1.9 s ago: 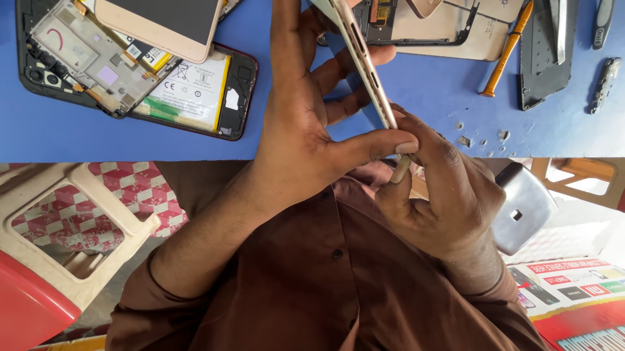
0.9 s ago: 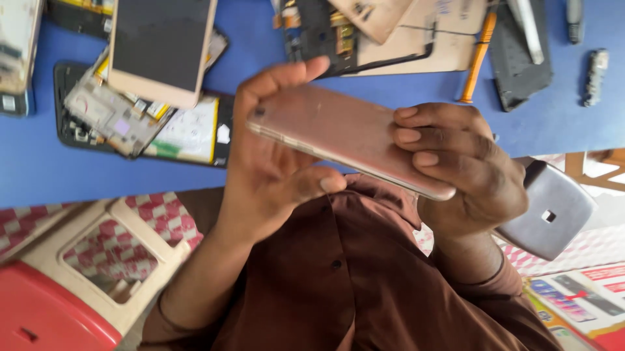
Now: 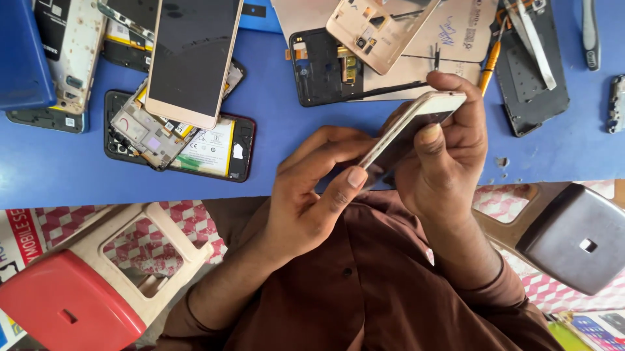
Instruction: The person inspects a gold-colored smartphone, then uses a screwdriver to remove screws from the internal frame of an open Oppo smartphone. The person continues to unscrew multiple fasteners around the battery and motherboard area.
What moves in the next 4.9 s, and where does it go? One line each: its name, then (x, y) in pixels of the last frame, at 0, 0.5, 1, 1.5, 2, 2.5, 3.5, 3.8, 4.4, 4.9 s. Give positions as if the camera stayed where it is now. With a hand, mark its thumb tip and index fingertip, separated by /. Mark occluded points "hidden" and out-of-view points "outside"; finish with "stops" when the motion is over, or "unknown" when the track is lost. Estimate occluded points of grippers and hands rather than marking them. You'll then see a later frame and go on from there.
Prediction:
Oppo smartphone: (408, 132) (372, 158) (359, 161) (358, 166) (356, 174) (343, 180) (343, 184) (328, 190) (328, 189) (336, 185)
gold Oppo back cover: (398, 119) (379, 121) (364, 125) (364, 130) (361, 141) (344, 159) (341, 169) (330, 179) (329, 183) hidden
left hand: (363, 169)/(371, 147) (342, 155)/(349, 125) (328, 153)/(334, 123) (326, 161)/(332, 131) (319, 176)/(327, 144) (309, 180)/(318, 154) (306, 184)/(321, 155) (301, 191)/(315, 172) (307, 193)/(315, 180) (301, 158)/(311, 146)
right hand: (429, 133)/(433, 87) (394, 145)/(404, 99) (381, 149)/(393, 99) (382, 153)/(392, 104) (381, 162)/(382, 115) (365, 174)/(368, 129) (368, 184)/(369, 141) (343, 203)/(349, 142) (342, 208)/(347, 141) (340, 183)/(349, 110)

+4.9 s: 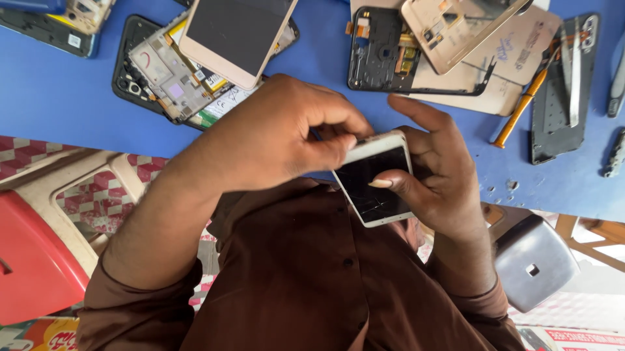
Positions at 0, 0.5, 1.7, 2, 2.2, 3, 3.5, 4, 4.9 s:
Oppo smartphone: (378, 181) (410, 139) (402, 149) (402, 149) (398, 149) (399, 148) (387, 159) (386, 156) (422, 161)
gold Oppo back cover: hidden hidden (404, 138) (404, 136) (399, 137) (399, 132) (388, 148) (387, 132) (423, 153)
left hand: (353, 146)/(366, 135) (350, 146)/(355, 121) (351, 160)/(374, 132) (347, 163)/(372, 131) (348, 163)/(373, 124) (338, 158)/(363, 124) (329, 172)/(361, 142) (313, 146)/(338, 123) (334, 176)/(362, 147)
right hand: (378, 179)/(402, 105) (448, 143)/(478, 112) (451, 144)/(460, 128) (449, 141)/(456, 124) (450, 140)/(456, 123) (445, 142)/(453, 129) (432, 158)/(456, 127) (428, 154)/(464, 105) (470, 146)/(484, 129)

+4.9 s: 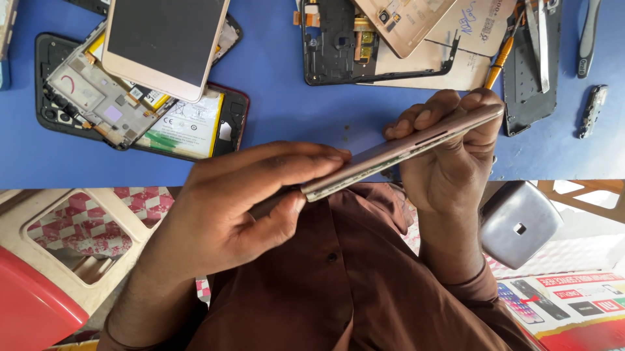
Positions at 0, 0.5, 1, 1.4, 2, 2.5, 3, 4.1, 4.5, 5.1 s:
Oppo smartphone: (400, 159) (396, 183) (404, 129) (425, 118) (429, 114) (422, 112) (415, 119) (437, 115) (448, 113) (439, 110)
gold Oppo back cover: (400, 150) (393, 174) (404, 129) (425, 118) (429, 114) (422, 112) (415, 119) (440, 107) (452, 101) (442, 102)
left hand: (304, 194)/(329, 159) (334, 239)/(357, 164) (368, 214)/(344, 112) (397, 208)/(365, 108) (394, 199)/(361, 114) (383, 195)/(348, 105) (392, 210)/(369, 94) (429, 192)/(518, 115) (401, 210)/(494, 143) (396, 203)/(471, 143)
right hand: (453, 131)/(465, 110) (444, 140)/(458, 118) (406, 208)/(423, 68) (411, 189)/(416, 87) (414, 189)/(406, 84) (405, 187)/(397, 91) (396, 189)/(397, 84) (371, 174)/(428, 102) (345, 205)/(438, 108) (334, 194)/(433, 105)

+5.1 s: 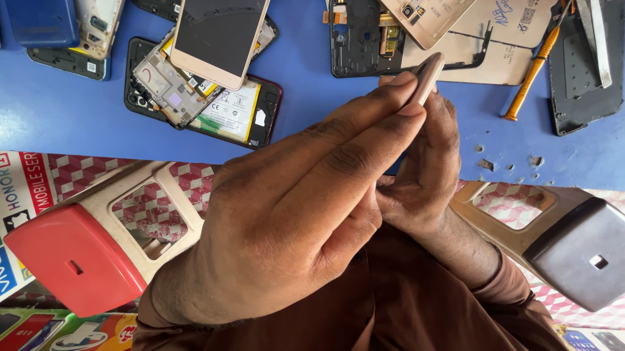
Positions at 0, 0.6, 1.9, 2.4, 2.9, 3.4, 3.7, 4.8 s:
Oppo smartphone: (418, 93) (419, 97) (378, 136) (360, 166) (344, 157) (349, 149) (349, 155) (335, 155)
gold Oppo back cover: (420, 86) (419, 91) (375, 130) (357, 161) (345, 148) (350, 139) (348, 151) (333, 154)
left hand: (370, 165)/(409, 102) (363, 171)/(402, 116) (338, 195)/(355, 162) (325, 215)/(312, 157) (300, 222)/(308, 155) (296, 217)/(312, 141) (311, 200)/(315, 136) (315, 186)/(328, 134)
right hand: (341, 178)/(424, 94) (339, 170)/(433, 97) (342, 161)/(415, 125) (314, 178)/(389, 141) (322, 172)/(364, 138) (327, 153)/(372, 124) (327, 152)/(373, 128) (343, 140)/(350, 141)

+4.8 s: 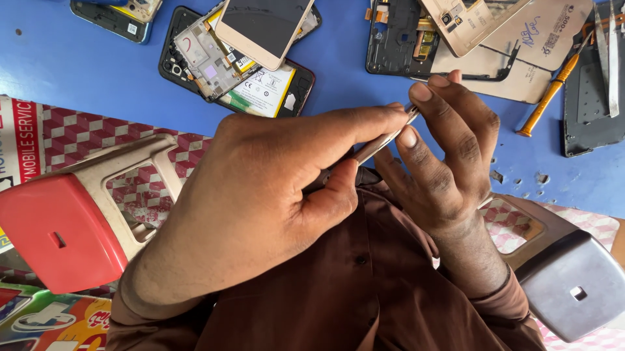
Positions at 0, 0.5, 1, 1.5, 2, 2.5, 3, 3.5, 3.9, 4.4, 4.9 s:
Oppo smartphone: (383, 140) (374, 139) (375, 138) (378, 127) (363, 91) (366, 72) (528, 34) (426, 113) (411, 120) (399, 110) (401, 126)
gold Oppo back cover: (381, 138) (377, 136) (380, 133) (378, 102) (316, 92) (371, 100) (337, 101) (290, 43) (275, 37) (244, 31) (248, 19)
left hand: (367, 165)/(399, 111) (355, 161)/(385, 113) (353, 154)/(380, 119) (345, 132)/(370, 88) (312, 55)/(335, 22) (300, 71)/(314, 44) (265, 77)/(275, 40) (182, 63)/(176, 28) (176, 51)/(158, 16) (217, 81)/(185, 44) (374, 163)/(373, 82)
right hand: (375, 133)/(402, 127) (376, 134)/(396, 127) (376, 129)/(395, 128) (371, 135)/(412, 121) (381, 121)/(373, 110) (454, 76)/(429, 70) (588, 52)/(605, 11) (468, 119)/(479, 104) (461, 113)/(467, 97) (419, 120)/(437, 92) (459, 119)/(478, 103)

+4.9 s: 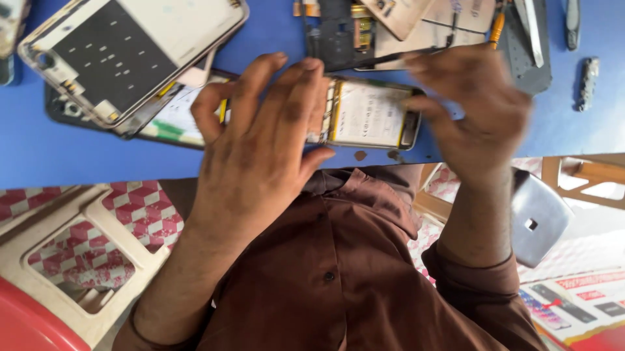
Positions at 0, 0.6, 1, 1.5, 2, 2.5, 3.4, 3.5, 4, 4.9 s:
Oppo smartphone: (352, 112) (373, 113) (378, 107) (374, 112) (370, 112) (365, 113) (369, 114) (371, 113) (369, 109) (362, 121)
orange screwdriver: (498, 26) (498, 57) (499, 73) (576, 110) outside (561, 114) (519, 88) (513, 86) (507, 82) (472, 97)
left hand: (335, 156)/(310, 72) (335, 161)/(318, 75) (333, 162)/(325, 65) (339, 161)/(319, 75) (333, 161)/(325, 75) (329, 156)/(307, 76) (330, 166)/(321, 83) (333, 165)/(323, 82) (330, 161)/(318, 83) (326, 172)/(307, 100)
right hand: (409, 91)/(424, 71) (488, 85)/(511, 52) (498, 81)/(523, 74) (590, 86)/(594, 76) outside (573, 114)/(570, 103) (498, 87)/(585, 71) (497, 85)/(594, 65) (474, 87)/(567, 63) (466, 95)/(483, 92)

